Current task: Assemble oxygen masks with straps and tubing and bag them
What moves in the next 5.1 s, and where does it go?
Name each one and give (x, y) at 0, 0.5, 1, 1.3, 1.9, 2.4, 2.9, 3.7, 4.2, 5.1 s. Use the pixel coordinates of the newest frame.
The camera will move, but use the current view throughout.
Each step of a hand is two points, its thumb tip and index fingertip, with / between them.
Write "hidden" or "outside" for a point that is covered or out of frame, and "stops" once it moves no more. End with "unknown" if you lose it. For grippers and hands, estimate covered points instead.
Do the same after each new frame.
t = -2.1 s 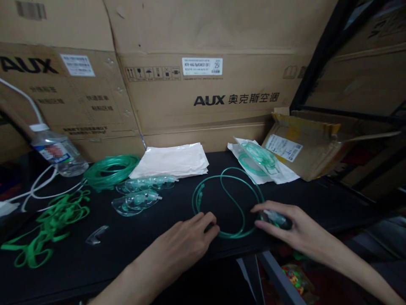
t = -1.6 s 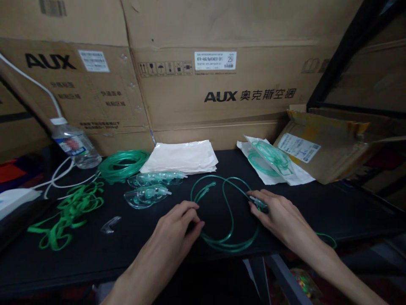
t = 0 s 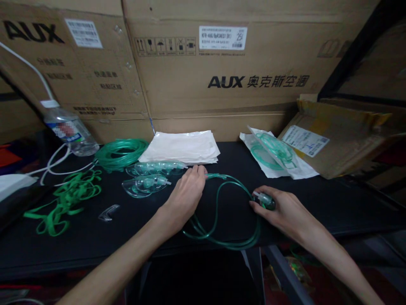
green oxygen tubing: (223, 211) (216, 212) (218, 217) (214, 210) (216, 199) (219, 205) (223, 203) (222, 199) (227, 199) (229, 192)
clear oxygen mask with green strap: (265, 200) (257, 195) (275, 205) (265, 225) (293, 213) (277, 225) (283, 230) (272, 217) (264, 238) hidden
left hand: (200, 178)/(207, 179) (225, 174)/(236, 175) (228, 181)/(236, 183) (237, 187)/(247, 194) (193, 191)/(196, 190) (194, 225)/(211, 214) (211, 229)/(225, 221) (206, 223)/(220, 221) (217, 226)/(223, 226) (213, 163)/(212, 152)
right hand: (253, 201)/(251, 200) (239, 197)/(247, 191) (260, 210)/(257, 204) (251, 230)/(242, 215) (273, 212)/(263, 204) (262, 222)/(245, 209) (264, 229)/(250, 222) (264, 215)/(251, 218) (254, 235)/(252, 238) (243, 230)/(233, 231)

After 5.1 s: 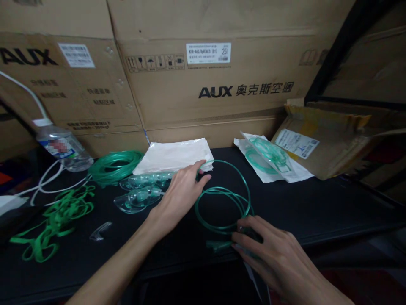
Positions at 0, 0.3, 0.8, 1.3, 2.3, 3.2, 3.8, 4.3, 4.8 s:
green oxygen tubing: (224, 202) (224, 205) (229, 211) (231, 210) (233, 205) (218, 205) (214, 233) (214, 226) (209, 217)
clear oxygen mask with green strap: hidden hidden hidden hidden hidden (265, 232) (253, 209) (259, 201) (252, 208)
left hand: (207, 173)/(206, 161) (197, 189)/(201, 186) (203, 217)/(209, 219) (215, 215)/(221, 215) (207, 211)/(213, 215) (225, 243)/(234, 231) (227, 221)/(230, 214) (219, 206)/(217, 202) (208, 198)/(211, 184)
right hand: (240, 241)/(230, 242) (249, 238)/(239, 240) (254, 241)/(243, 244) (254, 242)/(242, 238) (254, 237)/(243, 233) (251, 227)/(240, 222) (240, 208)/(231, 200) (247, 195)/(251, 195) (238, 211)/(233, 210)

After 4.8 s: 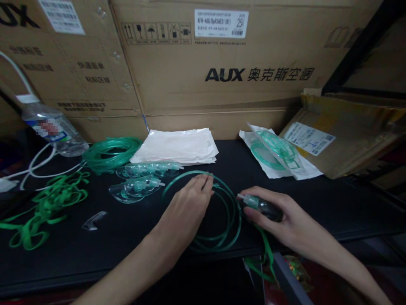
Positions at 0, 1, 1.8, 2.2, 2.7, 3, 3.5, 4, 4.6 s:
green oxygen tubing: (211, 212) (212, 216) (213, 219) (211, 221) (209, 222) (212, 215) (218, 219) (220, 220) (218, 182)
clear oxygen mask with green strap: (260, 205) (235, 194) (236, 189) (234, 184) (233, 185) (236, 180) (236, 190) (234, 187) (244, 178)
left hand: (210, 192)/(214, 177) (208, 185)/(210, 180) (216, 187)/(220, 185) (212, 184)/(217, 184) (214, 186)/(216, 187) (212, 187)/(209, 168) (190, 196)/(190, 194) (196, 195)/(195, 193) (217, 151)/(219, 143)
right hand: (244, 208)/(238, 206) (227, 199)/(224, 185) (226, 196)/(223, 187) (223, 186)/(220, 184) (219, 187)/(219, 188) (220, 180)/(220, 181) (226, 191)/(222, 189) (227, 189)/(226, 187) (226, 155)/(224, 160)

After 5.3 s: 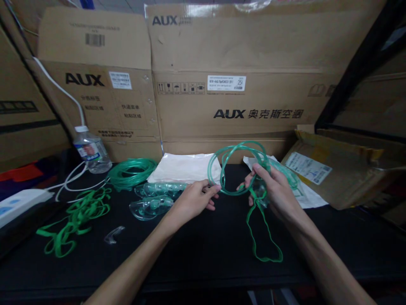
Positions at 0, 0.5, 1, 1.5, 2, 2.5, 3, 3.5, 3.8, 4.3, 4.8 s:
green oxygen tubing: (237, 168) (236, 165) (234, 170) (234, 173) (233, 183) (223, 194) (222, 192) (226, 193) (223, 192) (233, 199) (231, 215)
clear oxygen mask with green strap: (260, 191) (253, 200) (253, 195) (252, 196) (252, 201) (248, 208) (252, 201) (250, 206) (245, 205) (244, 206) (241, 214)
left hand: (221, 185)/(219, 193) (226, 178)/(235, 188) (216, 179)/(211, 167) (217, 168)/(224, 174) (223, 181)/(224, 184) (217, 167)/(216, 177) (210, 165)/(214, 174) (215, 182)/(215, 172) (219, 178)/(214, 178) (227, 187)/(228, 200) (242, 198)/(232, 221)
right hand: (250, 164)/(252, 175) (240, 173)/(239, 181) (246, 168)/(246, 174) (249, 164)/(247, 175) (244, 166)/(238, 174) (232, 180)/(228, 187) (246, 171)/(233, 171) (246, 177)/(226, 180) (233, 187)/(229, 177) (234, 182)/(227, 181) (228, 181)/(216, 190)

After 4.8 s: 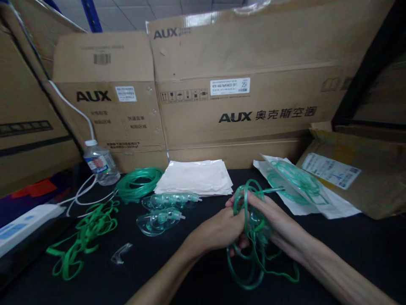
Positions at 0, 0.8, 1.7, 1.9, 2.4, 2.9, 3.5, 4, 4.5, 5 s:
green oxygen tubing: (247, 230) (253, 194) (244, 196) (244, 196) (247, 199) (246, 200) (236, 198) (238, 199) (241, 191) (250, 195)
clear oxygen mask with green strap: (260, 230) (269, 206) (271, 219) (272, 218) (268, 224) (267, 232) (266, 236) (269, 228) (273, 225) (273, 221)
left hand: (258, 211)/(249, 237) (244, 201)/(238, 207) (232, 186)/(232, 193) (234, 185)/(233, 196) (239, 194)/(242, 195) (248, 217)/(238, 195) (213, 185)/(218, 170) (222, 190)/(237, 191) (224, 178)/(237, 165) (237, 177)/(241, 183)
right hand: (242, 191)/(227, 201) (263, 175)/(261, 179) (250, 184)/(245, 189) (251, 181)/(241, 187) (247, 185)/(239, 188) (238, 197)/(244, 190) (237, 199)/(238, 199) (239, 196)/(236, 192) (253, 177)/(249, 195) (254, 177)/(258, 189)

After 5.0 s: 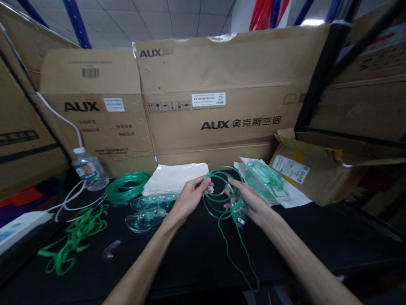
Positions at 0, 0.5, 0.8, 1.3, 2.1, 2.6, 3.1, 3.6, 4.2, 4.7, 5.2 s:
green oxygen tubing: (222, 192) (220, 194) (220, 201) (229, 207) (230, 195) (293, 229) (284, 291) outside outside outside (231, 293)
clear oxygen mask with green strap: (239, 212) (239, 216) (238, 235) (240, 222) (247, 218) (331, 283) outside outside outside outside outside
white and clear packaging bag: (176, 178) (176, 178) (176, 178) (176, 178) (176, 178) (221, 215) (225, 212) (223, 212) (225, 211) (217, 204) (216, 207)
left hand: (211, 178)/(216, 183) (209, 178)/(214, 175) (214, 185)/(223, 185) (229, 191)/(234, 184) (149, 164)/(152, 170) (231, 280)/(223, 290) (217, 254)/(221, 249) (200, 258)/(218, 244) (207, 231)/(210, 232) (203, 228)/(210, 223) (205, 229)/(212, 217)
right hand: (226, 177)/(229, 187) (224, 178)/(227, 189) (222, 179)/(223, 186) (230, 176)/(229, 183) (240, 168)/(240, 176) (296, 185)/(291, 195) (267, 238)/(268, 253) (244, 256)/(248, 280) (217, 263)/(219, 290) (205, 263)/(203, 287) (216, 241)/(214, 240)

